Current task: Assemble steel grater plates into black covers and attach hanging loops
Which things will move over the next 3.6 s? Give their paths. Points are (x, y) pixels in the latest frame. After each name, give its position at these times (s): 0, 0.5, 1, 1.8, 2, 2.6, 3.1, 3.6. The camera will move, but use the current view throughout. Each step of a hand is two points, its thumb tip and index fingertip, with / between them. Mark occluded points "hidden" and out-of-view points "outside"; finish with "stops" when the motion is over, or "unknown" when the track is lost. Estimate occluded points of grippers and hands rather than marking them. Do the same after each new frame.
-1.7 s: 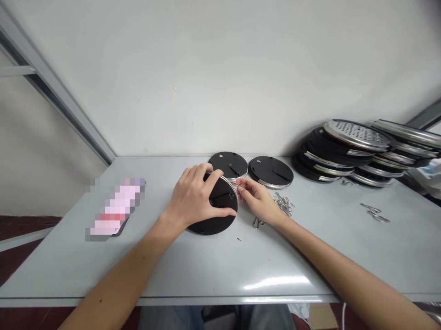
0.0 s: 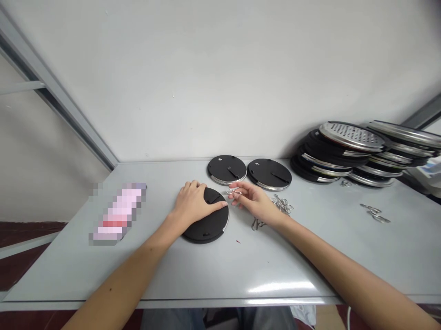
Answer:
round black grater cover: (204, 215) (208, 223) (208, 226) (208, 225) (209, 225) (218, 218) stops
small metal hanging loop: (233, 192) (231, 194) (228, 184) (193, 174) (198, 176) (210, 177) hidden hidden
left hand: (225, 203)/(208, 193) (220, 200)/(205, 198) (221, 185)/(225, 187) (192, 167)/(197, 176) (202, 168)/(202, 177) (216, 176)/(220, 181) (233, 195)/(240, 198) (197, 242)/(207, 201)
right hand: (233, 194)/(230, 188) (233, 194)/(229, 197) (235, 188)/(231, 184) (219, 234)/(214, 198) (223, 243)/(215, 199) (233, 203)/(225, 193) (234, 196)/(221, 194) (235, 191)/(233, 199)

